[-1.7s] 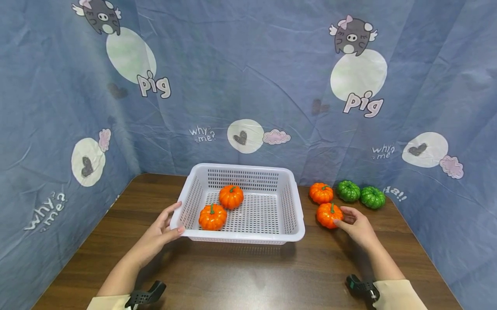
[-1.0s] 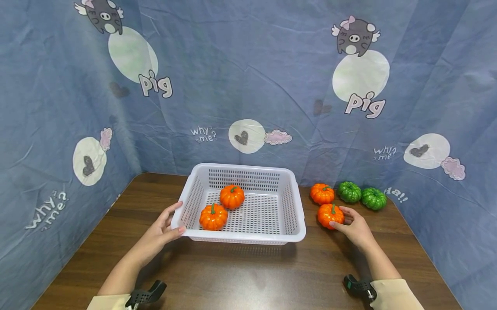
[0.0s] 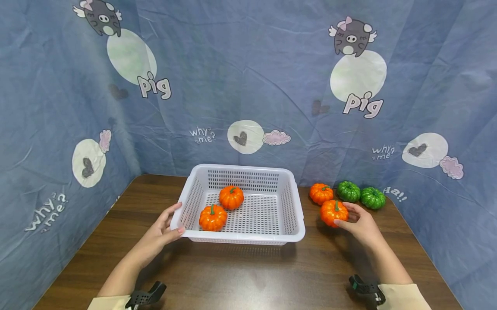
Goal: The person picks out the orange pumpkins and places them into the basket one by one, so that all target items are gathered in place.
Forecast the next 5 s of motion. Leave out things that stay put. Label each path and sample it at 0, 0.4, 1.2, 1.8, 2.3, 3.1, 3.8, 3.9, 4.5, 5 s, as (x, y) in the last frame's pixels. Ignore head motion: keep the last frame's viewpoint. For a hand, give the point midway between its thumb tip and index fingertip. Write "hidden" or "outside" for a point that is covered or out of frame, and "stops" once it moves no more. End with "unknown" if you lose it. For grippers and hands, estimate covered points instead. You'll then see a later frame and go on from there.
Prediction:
orange pumpkin: (334, 214) (332, 207) (310, 197) (292, 195) (275, 196) (260, 207) (256, 214) (255, 215) (254, 218) (253, 220)
right hand: (330, 211) (328, 204) (307, 195) (288, 192) (272, 195) (255, 202) (250, 210) (249, 211) (250, 215) (250, 216)

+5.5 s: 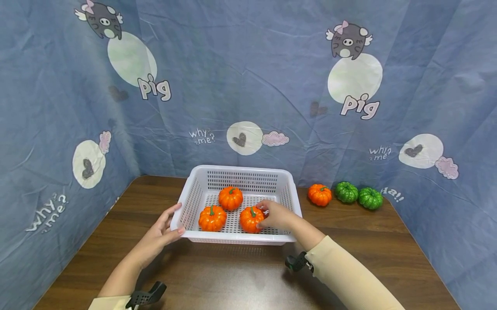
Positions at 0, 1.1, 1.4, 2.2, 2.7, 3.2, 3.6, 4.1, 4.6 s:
right hand: (249, 217) (262, 200) (271, 198) (293, 200) (305, 198) (315, 196) (319, 193) stops

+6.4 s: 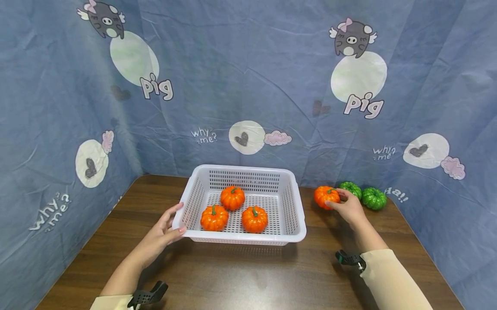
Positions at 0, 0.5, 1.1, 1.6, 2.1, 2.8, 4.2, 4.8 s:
orange pumpkin: (327, 197) (326, 199) (324, 200) (320, 195) (311, 187) (292, 183) (267, 188) (262, 193)
right hand: (322, 195) (322, 196) (321, 196) (317, 191) (308, 184) (288, 180) (261, 184) (256, 189)

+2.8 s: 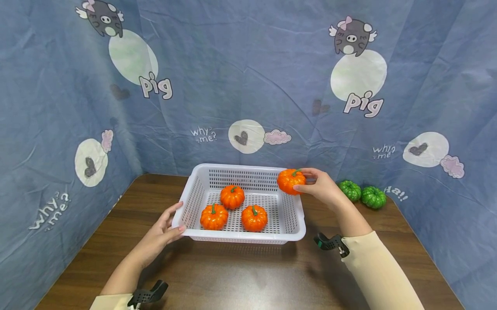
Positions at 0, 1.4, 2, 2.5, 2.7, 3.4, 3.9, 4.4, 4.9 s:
orange pumpkin: (291, 182) (266, 187) (261, 192) (261, 194) stops
right hand: (288, 179) (261, 183) (256, 188) (256, 190) (255, 190) (256, 193) (256, 191) (256, 185) (259, 184)

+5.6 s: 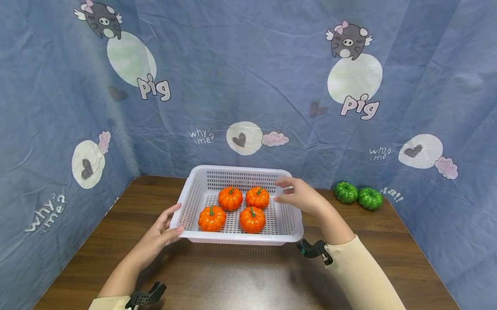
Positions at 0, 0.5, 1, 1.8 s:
right hand: (267, 191) (279, 196) (289, 203) (310, 213)

